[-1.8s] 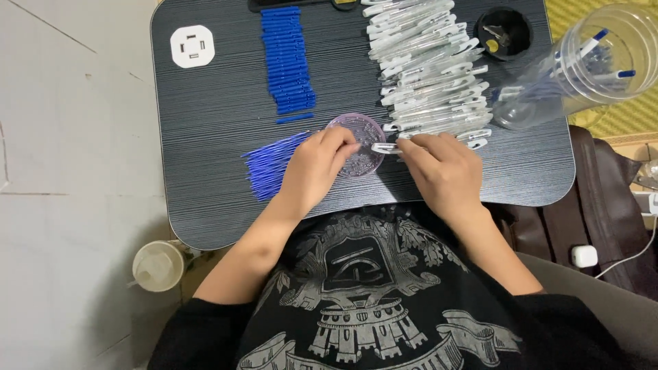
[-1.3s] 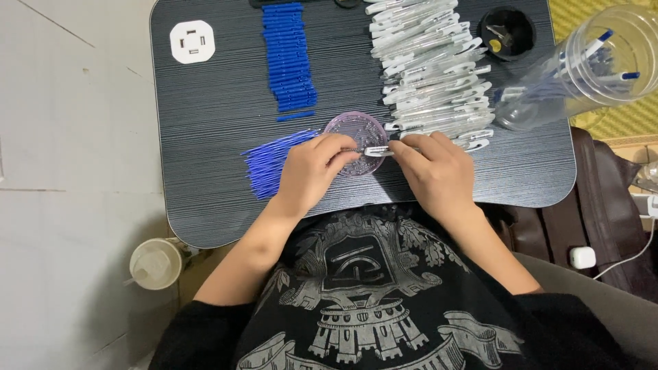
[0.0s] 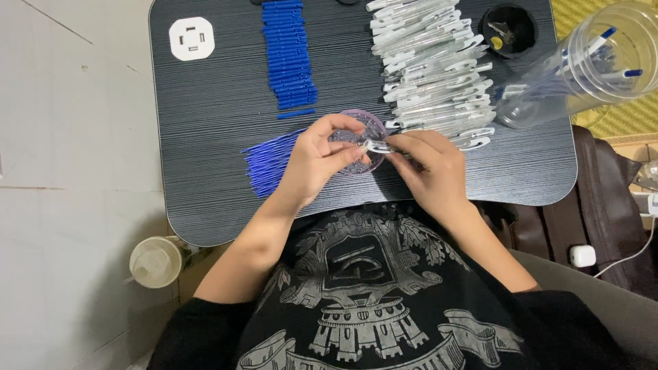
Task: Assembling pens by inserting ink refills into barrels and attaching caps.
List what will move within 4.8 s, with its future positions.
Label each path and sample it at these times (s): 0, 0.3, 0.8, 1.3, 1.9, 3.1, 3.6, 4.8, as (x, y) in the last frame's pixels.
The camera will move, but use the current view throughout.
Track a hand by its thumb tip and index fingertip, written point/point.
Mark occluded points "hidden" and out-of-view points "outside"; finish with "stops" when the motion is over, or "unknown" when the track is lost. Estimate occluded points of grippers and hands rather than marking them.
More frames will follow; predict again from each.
clear pen barrel with white clip: (389, 148) (406, 140) (436, 140) (438, 140) (426, 144) (375, 164) (396, 160) (376, 173)
blue plastic pen plunger cap: (296, 113) (296, 113) (298, 114) (269, 103) (248, 125) (282, 161) (349, 158) (329, 159)
left hand: (364, 151)/(362, 125) (367, 154)/(367, 127) (296, 120)/(294, 112) (257, 107)/(271, 116) (263, 151)/(259, 151) (315, 163)/(325, 159) (321, 162)/(334, 155) (343, 163)/(343, 161)
right hand: (392, 151)/(388, 139) (401, 145)/(409, 132) (424, 143)/(436, 132) (425, 143)/(437, 132) (415, 148)/(425, 138) (373, 167)/(366, 154) (394, 162)/(384, 147) (377, 177)/(361, 170)

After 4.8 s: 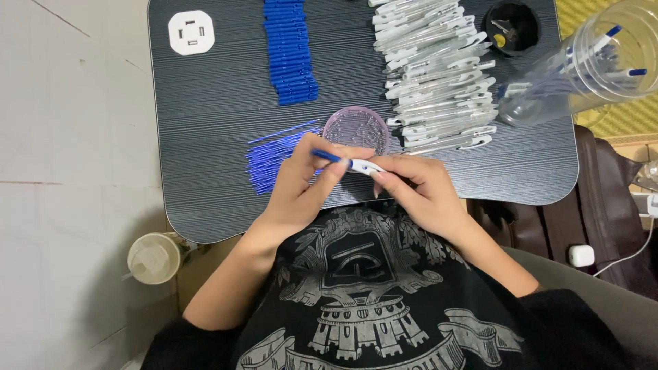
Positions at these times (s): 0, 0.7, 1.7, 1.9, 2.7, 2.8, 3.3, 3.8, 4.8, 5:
clear pen barrel with white clip: (448, 146) (448, 146) (448, 146) (448, 146) (429, 155) (424, 165) (444, 136) (436, 133) (422, 139) (421, 138)
blue plastic pen plunger cap: (330, 157) (345, 173) hidden hidden hidden hidden hidden hidden hidden hidden
left hand: (345, 162)/(344, 159) (338, 170)/(328, 175) (303, 176)/(316, 196) (302, 176)/(316, 195) (342, 146)/(343, 144) (354, 144)/(358, 139) (355, 140)/(355, 135) (349, 143)/(349, 143) (358, 144)/(361, 140) (359, 139)/(361, 138)

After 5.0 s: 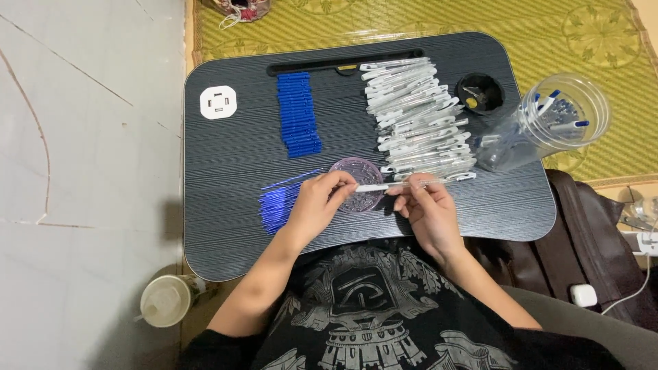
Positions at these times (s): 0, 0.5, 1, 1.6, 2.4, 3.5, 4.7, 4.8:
clear pen barrel with white clip: (404, 184) (405, 178) (401, 177) (388, 180) (416, 175) (401, 176) stops
thin blue ink refill: (290, 180) (290, 180) (290, 180) (290, 180) (319, 165) (361, 169) (398, 171) (398, 171)
small metal spring: (356, 188) (355, 171) (360, 178) hidden hidden hidden hidden hidden
left hand: (353, 185)/(354, 184) (345, 172)/(350, 175) (358, 184)/(362, 172) (357, 181)/(350, 184) (310, 174)/(305, 167) (332, 180)/(328, 183) (299, 155)/(294, 153) (300, 152)/(295, 152)

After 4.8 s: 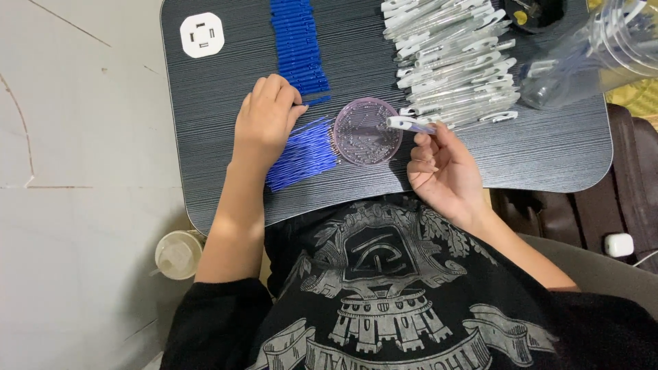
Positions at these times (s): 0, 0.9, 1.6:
clear pen barrel with white clip: (424, 126) (411, 129) (394, 157)
blue plastic pen plunger cap: (313, 101) (349, 128) (337, 149)
thin blue ink refill: (421, 126) (413, 130) (396, 157)
left hand: (303, 104)/(296, 104) (324, 135)/(327, 130) (333, 141)/(333, 155)
right hand: (442, 127)/(430, 125) (436, 125)/(427, 129) (409, 150)/(404, 157)

